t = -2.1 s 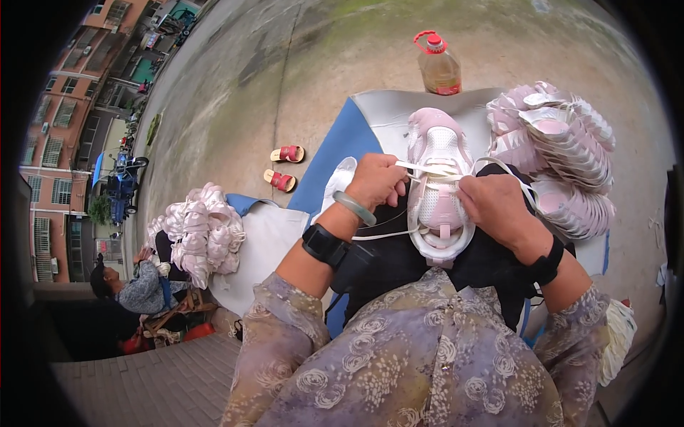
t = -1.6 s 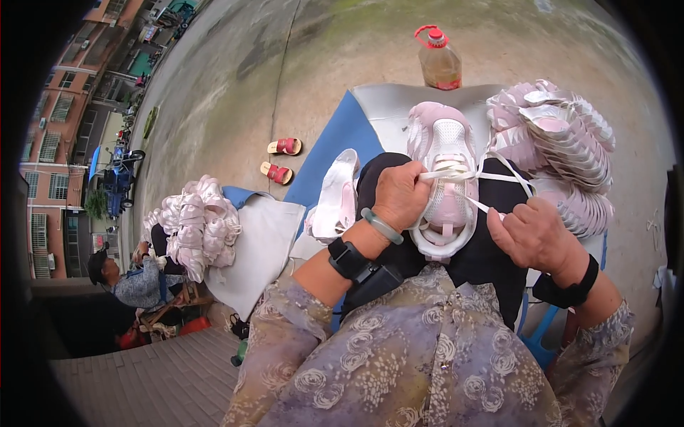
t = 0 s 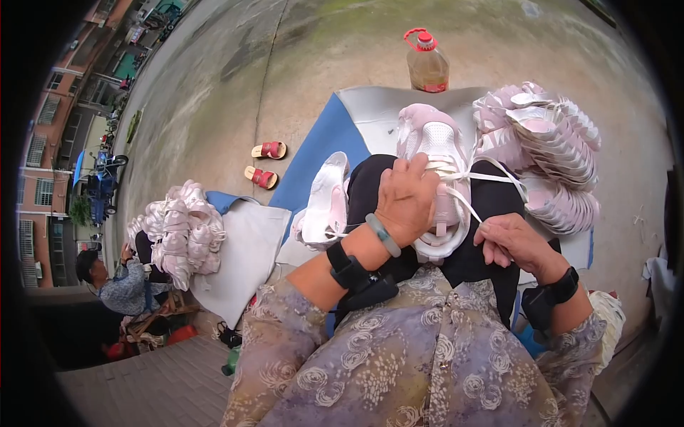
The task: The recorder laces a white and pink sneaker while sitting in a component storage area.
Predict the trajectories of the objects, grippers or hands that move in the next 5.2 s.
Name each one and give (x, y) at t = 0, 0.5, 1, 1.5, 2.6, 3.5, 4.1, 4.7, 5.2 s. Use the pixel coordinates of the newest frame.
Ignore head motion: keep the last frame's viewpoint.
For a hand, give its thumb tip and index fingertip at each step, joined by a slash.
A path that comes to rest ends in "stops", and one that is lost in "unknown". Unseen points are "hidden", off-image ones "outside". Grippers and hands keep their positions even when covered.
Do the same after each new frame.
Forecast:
white shoelace: (454, 178) (457, 179) (454, 178) (454, 179) (452, 175) (466, 183) (434, 184) (438, 180) (442, 180)
left hand: (427, 198)/(431, 183) (431, 188)/(430, 179) (426, 158)/(431, 137) (415, 187)/(428, 165) (419, 205)/(427, 189) (456, 190)/(455, 183) (299, 209)/(296, 210) (408, 200)/(404, 184) (420, 199)/(409, 195)
right hand: (482, 225)/(480, 246) (478, 214)/(469, 233) (469, 227)/(464, 234) (490, 205)/(492, 223) (460, 215)/(475, 191) (468, 205)/(471, 177) (469, 203)/(476, 173) (462, 186)/(471, 178) (472, 189)/(469, 186)

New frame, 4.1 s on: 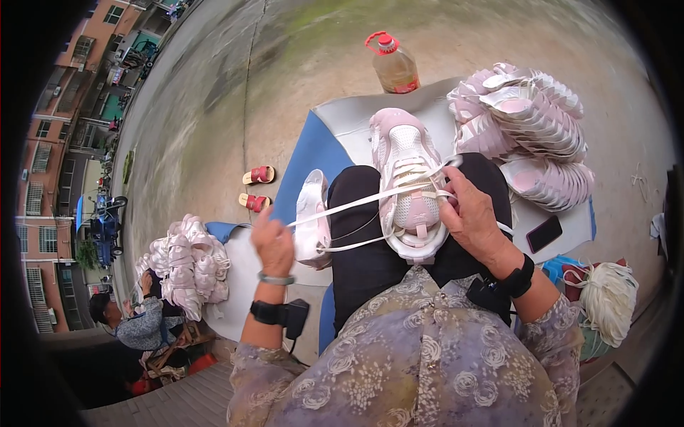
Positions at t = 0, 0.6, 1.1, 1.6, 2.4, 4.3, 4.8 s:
white and pink sneaker: (409, 186) (406, 186) (406, 186) (408, 186) (407, 187) (410, 185) (432, 192)
white shoelace: (406, 187) (408, 182) (411, 182) (414, 181) (407, 192) (434, 178) (462, 191)
left hand: (284, 231)/(282, 232) (381, 207)/(375, 192) (393, 204)/(382, 202) (396, 204)/(386, 205) (334, 245)/(328, 253) (424, 212)/(416, 199) (431, 219)/(427, 208)
right hand: (444, 200)/(446, 168) (433, 184)/(444, 174) (441, 186)/(438, 183) (455, 167)/(451, 158) (437, 215)/(445, 173) unknown

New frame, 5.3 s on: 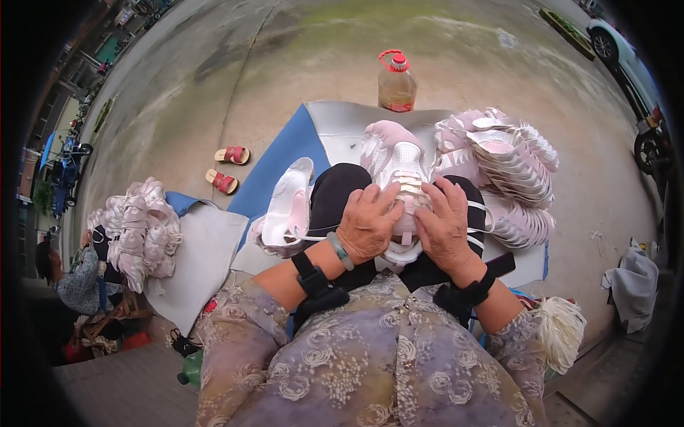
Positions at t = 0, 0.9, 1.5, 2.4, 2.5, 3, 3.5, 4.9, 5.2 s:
white shoelace: (409, 187) (405, 187) (405, 186) (403, 189) (402, 189) (395, 199) (403, 197) (400, 201) (398, 201)
left hand: (390, 224)/(401, 206) (387, 214)/(393, 202) (384, 211)/(395, 196) (387, 199)/(385, 195) (372, 198)/(369, 197) (249, 188)/(246, 185) (358, 203)/(361, 195) (194, 207)/(193, 210) (302, 235)/(302, 249)
right hand: (422, 221)/(422, 213) (415, 207)/(415, 201) (416, 213)/(417, 201) (419, 224)/(422, 217) (420, 215)/(421, 215) (425, 226)/(425, 215) (440, 195)/(442, 186) (557, 243)/(557, 239) (469, 249)/(467, 258)

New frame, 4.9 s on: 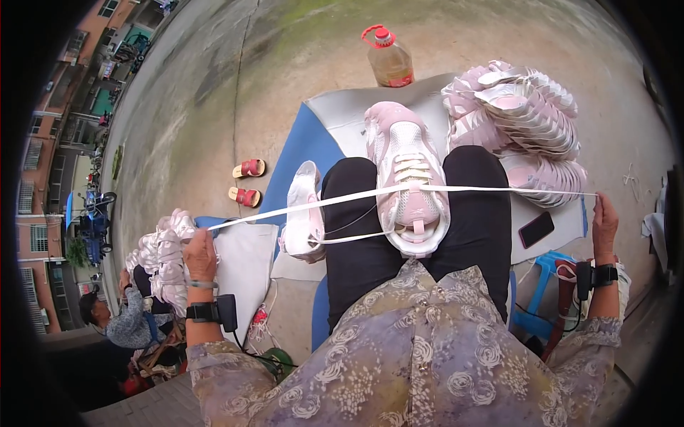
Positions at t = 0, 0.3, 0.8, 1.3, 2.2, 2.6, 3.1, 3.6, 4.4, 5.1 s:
white shoelace: (411, 186) (410, 186) (412, 178) (413, 180) (415, 181) (421, 181) (413, 176) (397, 172) (419, 184) (413, 184)
left hand: (214, 233)/(213, 236) (319, 240)/(322, 253) (382, 167)/(384, 178) (373, 183)/(376, 192) (387, 182)/(388, 183) (403, 189)/(397, 189) (406, 215)/(395, 186) (391, 198)/(392, 190) (382, 192)/(376, 179) (365, 161)/(383, 175)
right hand: (593, 201)/(591, 196) (497, 225)/(496, 235) (439, 179)/(431, 180) (446, 178)/(448, 179) (443, 197)/(451, 189) (448, 193)/(452, 186) (429, 203)/(426, 197) (401, 197)/(407, 195) (522, 251)/(523, 246) (462, 238)/(467, 231)

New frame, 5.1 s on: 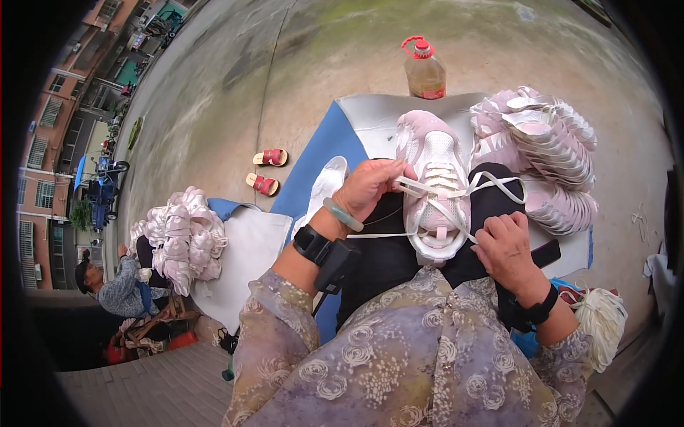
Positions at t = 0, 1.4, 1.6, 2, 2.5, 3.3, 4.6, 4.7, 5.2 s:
white shoelace: (440, 191) (459, 190) (460, 190) (436, 198) (430, 199) (436, 198) stops
left hand: (400, 162)/(414, 178) (449, 205)/(450, 196) (449, 203)/(450, 195) (322, 222)/(323, 218) (285, 242)/(285, 240) (355, 225)/(358, 206) (291, 187)/(290, 198) (315, 185)/(319, 203) (396, 194)/(399, 214)
right hand: (479, 249)/(484, 242) (456, 216)/(462, 198) (460, 214)/(464, 193) (464, 218)/(470, 187) (462, 217)/(469, 186) (470, 252)/(473, 227) (566, 191)/(566, 197) (544, 196)/(542, 205) (481, 200)/(478, 208)

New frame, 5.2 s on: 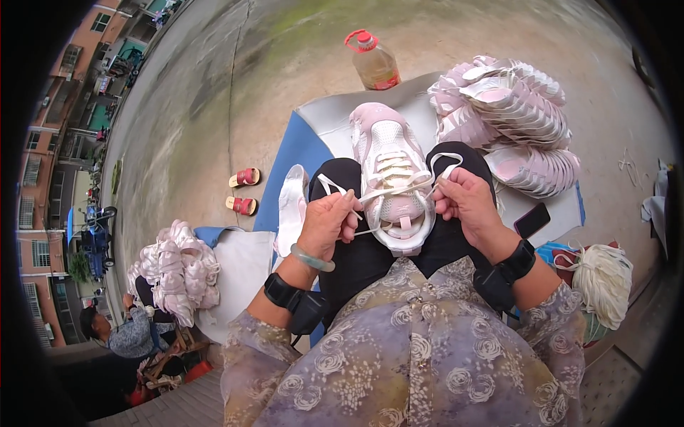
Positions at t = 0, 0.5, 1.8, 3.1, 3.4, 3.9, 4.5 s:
left hand: (351, 193)/(359, 212) (353, 198)/(362, 206) (364, 200)/(367, 201) (363, 196)/(366, 201) (368, 193)/(365, 205) (381, 192)/(373, 200) (370, 190)/(373, 206)
right hand: (441, 180)/(440, 189) (442, 178)/(440, 184) (437, 187)/(435, 191) (428, 197)/(433, 195) (427, 201)/(437, 206) (394, 212)/(390, 214) (426, 224)/(426, 232)

